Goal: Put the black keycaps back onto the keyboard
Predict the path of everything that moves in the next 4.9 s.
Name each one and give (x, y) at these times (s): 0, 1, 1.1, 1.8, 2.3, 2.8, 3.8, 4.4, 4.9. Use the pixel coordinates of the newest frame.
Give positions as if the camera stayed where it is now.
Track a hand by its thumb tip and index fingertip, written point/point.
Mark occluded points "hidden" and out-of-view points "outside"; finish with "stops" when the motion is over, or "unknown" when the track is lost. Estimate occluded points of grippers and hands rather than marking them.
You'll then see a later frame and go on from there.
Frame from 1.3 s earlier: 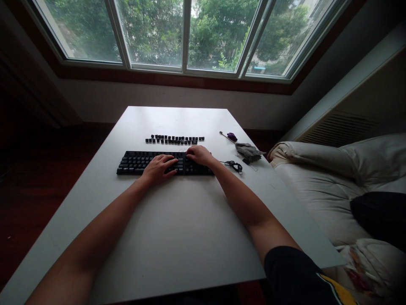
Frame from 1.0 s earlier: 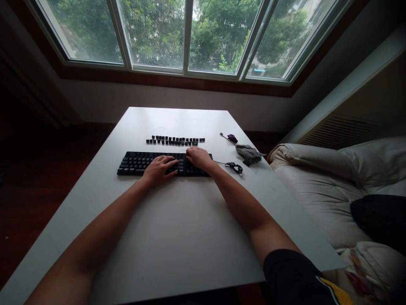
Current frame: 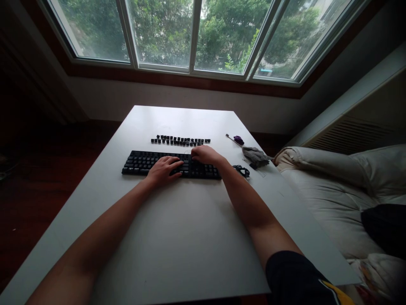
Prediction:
black keycap: (202, 144) (202, 144) (202, 144) (202, 144) (201, 144) (186, 157) (185, 157) hidden hidden
left hand: (181, 173)/(184, 163) (181, 174)/(184, 163) (181, 174)/(185, 163) (181, 174)/(184, 163) (180, 174)/(184, 163) (180, 174)/(180, 164) (180, 174)/(180, 165) (177, 168)/(178, 163) (189, 150)/(192, 149)
right hand: (194, 159)/(193, 158) (194, 159)/(192, 159) (194, 160)/(192, 159) (203, 144)/(202, 141) (202, 145)/(202, 143) (187, 157)/(186, 156) (185, 158)/(186, 159) (191, 162)/(189, 160) (194, 181)/(191, 177)

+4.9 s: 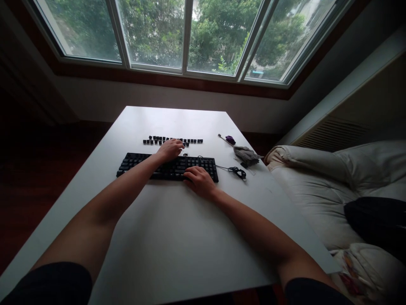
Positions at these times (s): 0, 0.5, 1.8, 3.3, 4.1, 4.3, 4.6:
black keycap: (188, 145) (187, 145) (178, 158) (178, 159) hidden hidden hidden
left hand: (181, 151)/(184, 150) (189, 146)/(190, 145) (176, 161)/(178, 159) (176, 161)/(178, 160) (187, 147)/(188, 143) stops
right hand: (186, 182)/(182, 178) (186, 178)/(184, 180) (190, 173)/(189, 174) stops

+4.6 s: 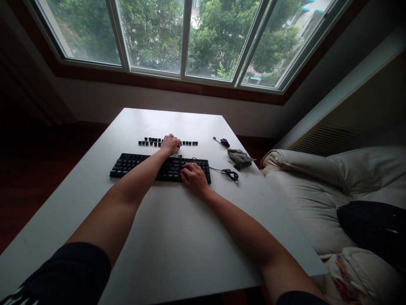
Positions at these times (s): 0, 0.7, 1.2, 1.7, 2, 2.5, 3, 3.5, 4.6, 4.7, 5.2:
black keycap: (179, 146) (169, 149) (166, 160) (165, 160) (166, 160) (167, 159) (167, 160) (166, 161) hidden hidden hidden
black keycap: hidden hidden (175, 147) (175, 147) (175, 147) (175, 147) (175, 147) (175, 147) (178, 145) (177, 145) (163, 156)
left hand: (179, 148)/(180, 146) (168, 151)/(172, 149) (164, 161)/(167, 160) (165, 160)/(167, 159) (165, 161)/(167, 160) (165, 161)/(167, 160) (165, 161)/(167, 160) (165, 163)/(167, 161) (178, 145)/(180, 146) (176, 145)/(179, 145) (162, 158)/(165, 157)

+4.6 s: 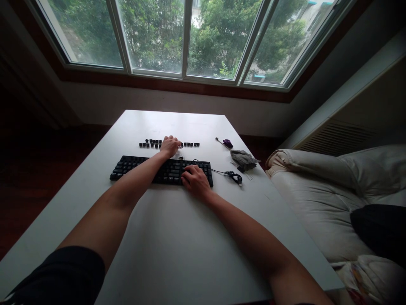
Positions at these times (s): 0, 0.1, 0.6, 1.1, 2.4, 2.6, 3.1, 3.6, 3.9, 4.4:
black keycap: (178, 147) (177, 146) (163, 159) (163, 161) (165, 160) (165, 161) (163, 161) (164, 161) hidden hidden
left hand: (179, 147)/(181, 147) (177, 146)/(180, 146) (162, 160)/(166, 159) (164, 163)/(165, 161) (163, 165)/(167, 162) (162, 164)/(168, 161) (163, 163)/(166, 160) (162, 164)/(167, 162) (166, 156)/(171, 154) (174, 148)/(175, 146)

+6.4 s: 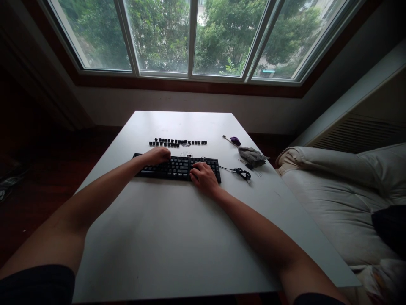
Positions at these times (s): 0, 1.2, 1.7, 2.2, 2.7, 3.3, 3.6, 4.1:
black keycap: (178, 146) (177, 143) (166, 154) (166, 157) (167, 158) (166, 156) (164, 157) (160, 156)
left hand: (168, 161)/(169, 161) (175, 144)/(179, 142) (164, 158)/(168, 156) (164, 159)/(168, 157) (164, 160)/(168, 159) (164, 158)/(167, 158) (163, 159)/(164, 159) (159, 157)/(161, 158)

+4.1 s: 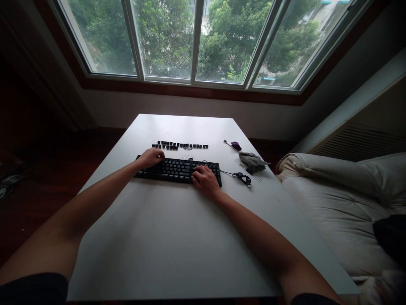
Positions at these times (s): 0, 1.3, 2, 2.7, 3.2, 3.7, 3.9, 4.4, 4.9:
black keycap: (176, 148) (174, 147) (166, 158) (162, 158) hidden hidden hidden hidden hidden
black keycap: hidden hidden hidden hidden (172, 147) (171, 146) (169, 148) (161, 157) (160, 157)
left hand: (162, 159)/(163, 160) (161, 178)/(163, 163) (162, 177)/(162, 164) (162, 177)/(163, 164) (161, 175)/(163, 164) (158, 170)/(159, 163) (156, 167)/(157, 163) (153, 164)/(155, 162) (153, 164)/(155, 162)
right hand: (193, 177)/(192, 177) (175, 148)/(176, 147) (167, 159)/(167, 159) (166, 161)/(166, 161) (171, 148)/(171, 146) (173, 146)/(172, 146) (169, 147)/(169, 147) (162, 160)/(161, 159) (162, 160)/(161, 159)

